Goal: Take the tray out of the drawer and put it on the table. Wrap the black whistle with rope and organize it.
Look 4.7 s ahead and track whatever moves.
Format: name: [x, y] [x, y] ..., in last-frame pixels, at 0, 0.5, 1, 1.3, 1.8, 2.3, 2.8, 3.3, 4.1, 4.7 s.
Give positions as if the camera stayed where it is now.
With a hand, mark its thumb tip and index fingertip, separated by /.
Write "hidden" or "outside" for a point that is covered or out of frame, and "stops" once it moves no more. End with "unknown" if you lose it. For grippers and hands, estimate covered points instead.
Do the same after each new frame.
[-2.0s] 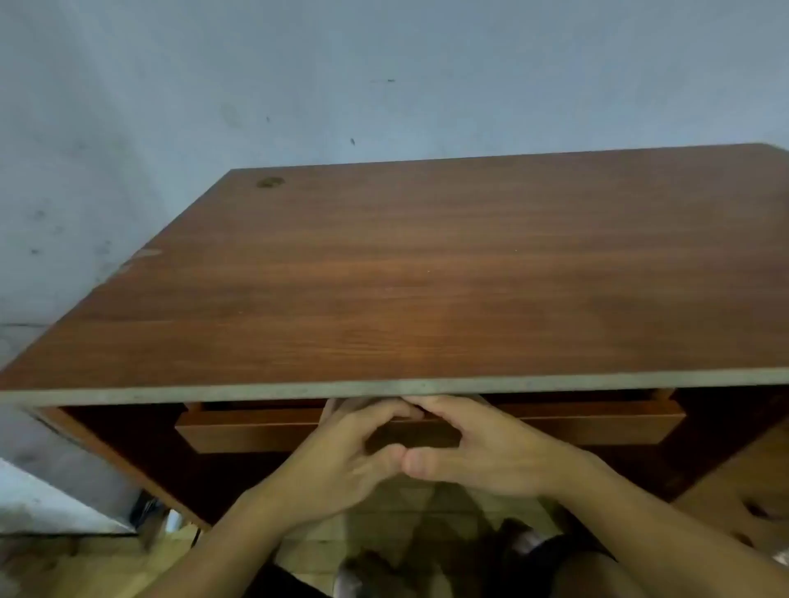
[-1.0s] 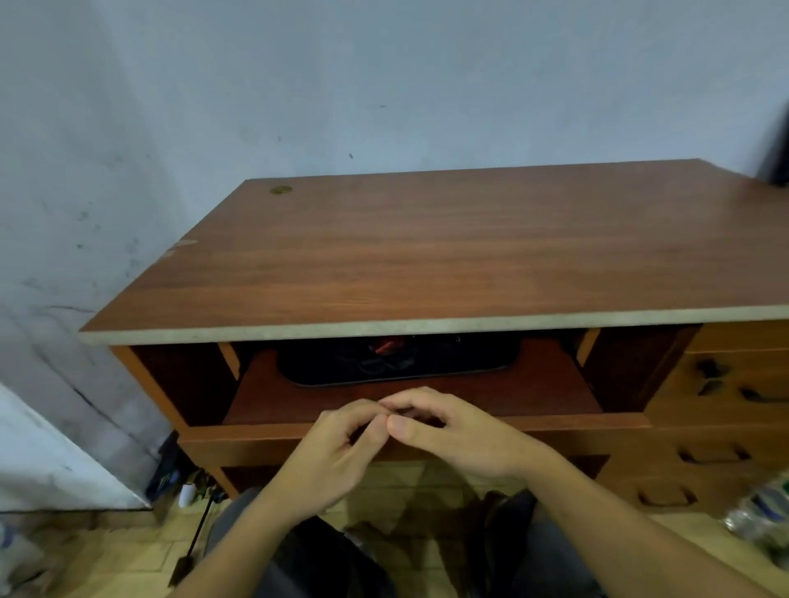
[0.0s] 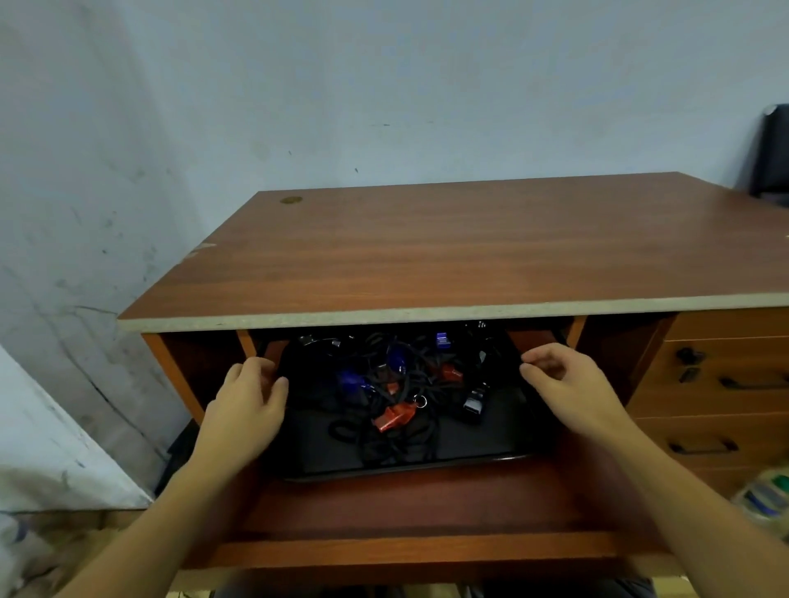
black plastic tray: [413, 401] [412, 419] [417, 437] [412, 392] [400, 260] [400, 240] [387, 251] [383, 234] stops
black whistle with lanyard: [475, 402] [475, 402] [475, 402] [475, 402] [475, 402] [475, 402] [475, 402] [380, 132] [355, 171] [365, 176]
left hand: [285, 377]/[275, 367] [276, 391]/[275, 379] [253, 395]/[259, 374] [238, 357]/[243, 364] [270, 238]/[269, 251] [300, 217]/[299, 226] [304, 223]/[291, 234] [348, 181]/[350, 187] [356, 196]/[363, 195] [361, 194]/[369, 194]
right hand: [521, 367]/[521, 364] [514, 377]/[522, 366] [549, 385]/[545, 378] [549, 337]/[545, 347] [500, 220]/[501, 231] [474, 210]/[475, 213] [461, 221]/[441, 214] [409, 186]/[406, 183] [368, 206]/[366, 198] [367, 204]/[368, 190]

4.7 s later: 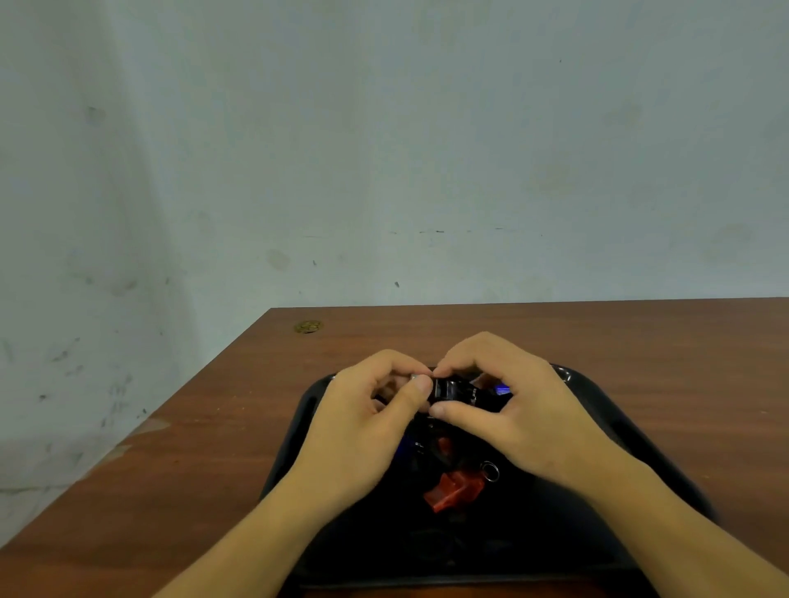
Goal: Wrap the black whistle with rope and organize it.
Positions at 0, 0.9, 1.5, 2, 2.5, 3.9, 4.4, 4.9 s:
black whistle with lanyard: [446, 390] [304, 307] [331, 307] [321, 330] [332, 320] [393, 325] [400, 355] [431, 390]
left hand: [421, 378]/[435, 379] [274, 313]/[286, 313] [292, 314]/[297, 310] [246, 347]/[255, 339] [258, 326]/[270, 318] [353, 319]/[356, 317] [366, 346]/[365, 344] [393, 378]/[395, 377]
right hand: [434, 404]/[434, 373] [538, 348]/[524, 350] [482, 149]/[431, 185] [369, 399]/[339, 431] [367, 376]/[343, 408] [392, 320]/[381, 349] [377, 366]/[390, 373] [401, 348]/[404, 358]

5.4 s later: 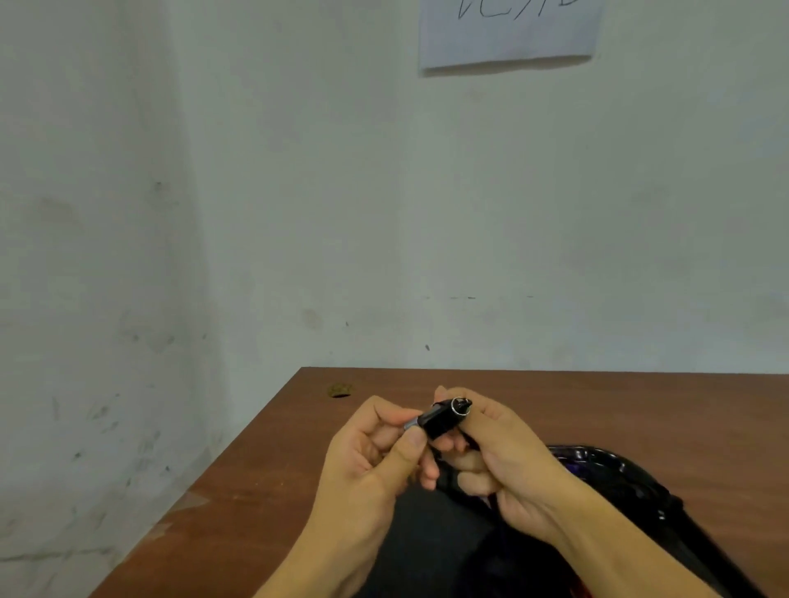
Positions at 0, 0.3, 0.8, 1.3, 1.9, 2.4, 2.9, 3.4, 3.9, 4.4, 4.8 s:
black whistle with lanyard: [440, 417] [412, 410] [433, 447] [474, 453] [418, 418] [468, 453] [442, 425] [423, 428] [470, 457] [479, 458] [449, 426]
left hand: [427, 435]/[420, 429] [391, 424]/[392, 423] [422, 448]/[425, 447] [437, 460]/[472, 416] [393, 432]/[416, 395] [436, 459]/[469, 437] [418, 444]/[431, 413] [398, 438]/[417, 408] [434, 457]/[465, 428] [450, 474]/[472, 438] [433, 458]/[450, 423]
right hand: [434, 397]/[430, 424] [419, 423]/[410, 447] [429, 418]/[437, 447] [424, 413]/[458, 445] [435, 438]/[434, 467] [455, 410]/[457, 433] [445, 422]/[437, 447] [440, 463]/[425, 468] [477, 420]/[479, 438] [485, 428]/[485, 458] [458, 435]/[459, 477]

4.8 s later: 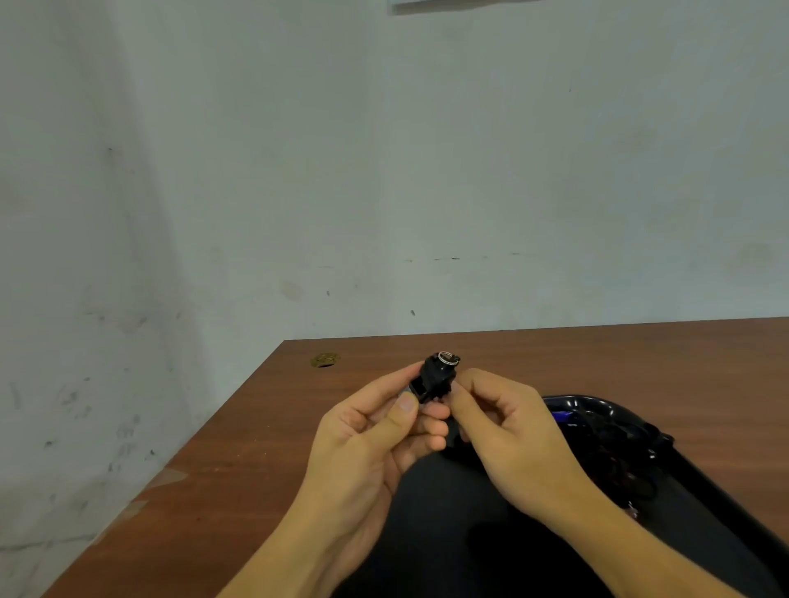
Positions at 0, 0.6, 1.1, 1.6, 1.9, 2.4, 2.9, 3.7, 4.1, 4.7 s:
black whistle with lanyard: [434, 376] [410, 382] [459, 426] [462, 408] [415, 367] [414, 391] [436, 405] [425, 404] [428, 415] [430, 420]
left hand: [418, 410]/[435, 372] [385, 396]/[402, 365] [425, 424]/[461, 398] [434, 421]/[459, 387] [397, 384]/[397, 345] [394, 399]/[405, 389] [430, 427]/[444, 388] [429, 424]/[422, 364] [443, 435]/[446, 379] [437, 436]/[439, 405]
right hand: [444, 386]/[447, 427] [424, 424]/[415, 436] [459, 374]/[465, 405] [466, 386]/[466, 409] [432, 424]/[460, 452] [427, 411]/[426, 430] [440, 404]/[425, 369] [445, 410]/[422, 393] [448, 413]/[427, 407] [449, 417]/[429, 410]

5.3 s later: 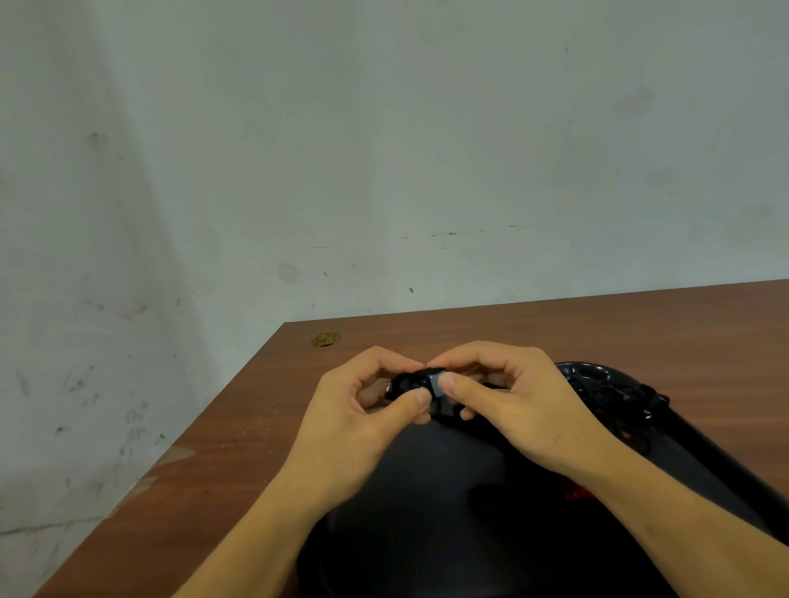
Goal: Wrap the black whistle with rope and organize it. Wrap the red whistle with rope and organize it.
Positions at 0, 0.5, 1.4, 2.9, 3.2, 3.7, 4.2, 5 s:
black whistle with lanyard: [419, 386] [424, 398] [413, 377] [394, 419] [392, 430] [400, 431] stops
red whistle with lanyard: [577, 492] [577, 492] hidden hidden hidden hidden hidden [626, 490]
left hand: [421, 396]/[421, 375] [427, 409]/[427, 388] [417, 382]/[418, 371] [381, 422]/[420, 404] [365, 419]/[420, 416] [348, 399]/[408, 377] [367, 386]/[408, 371] [465, 305]/[427, 267]
right hand: [444, 379]/[426, 368] [447, 395]/[440, 385] [431, 364]/[436, 363] [464, 361]/[461, 337] [457, 372]/[451, 350] [448, 417]/[441, 397] [466, 362]/[463, 371] [453, 205]/[438, 232]

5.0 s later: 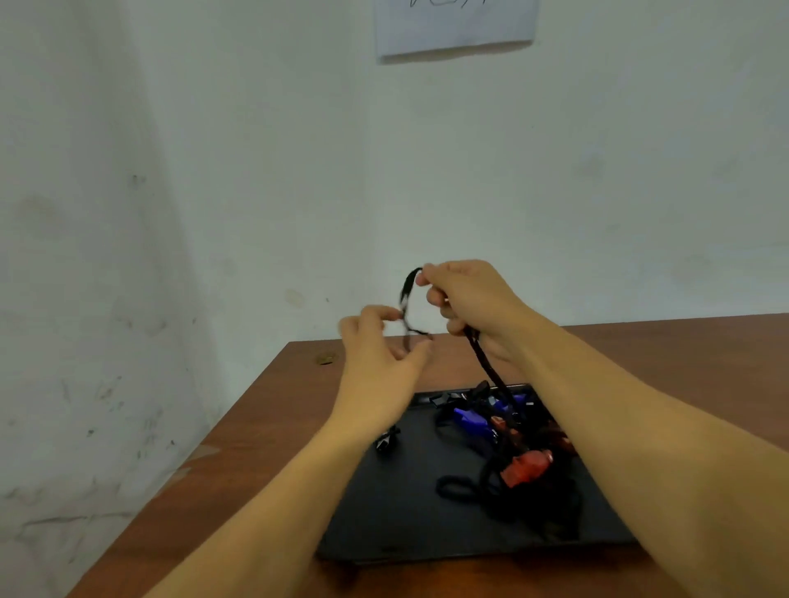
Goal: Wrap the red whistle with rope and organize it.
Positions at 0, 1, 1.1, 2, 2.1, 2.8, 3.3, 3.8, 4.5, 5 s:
red whistle with lanyard: [526, 467] [431, 425] [443, 409] [456, 391] [454, 396] [440, 383] [413, 363] [436, 391] [420, 387] [434, 385]
left hand: [433, 340]/[408, 311] [429, 318]/[438, 334] [412, 306]/[427, 319] [440, 401]/[439, 371] [440, 399]/[439, 371] [414, 391]/[420, 392] [396, 374]/[405, 375] [412, 396]/[409, 401] [403, 397]/[398, 419] [416, 405]/[409, 427]
right hand: [427, 267]/[416, 286] [439, 322]/[419, 351] [424, 344]/[400, 385] [445, 363]/[428, 351] [443, 364]/[425, 352] [467, 353]/[457, 367] [407, 396]/[390, 411] [441, 368]/[461, 404] [428, 395]/[427, 421] [440, 376]/[454, 412]

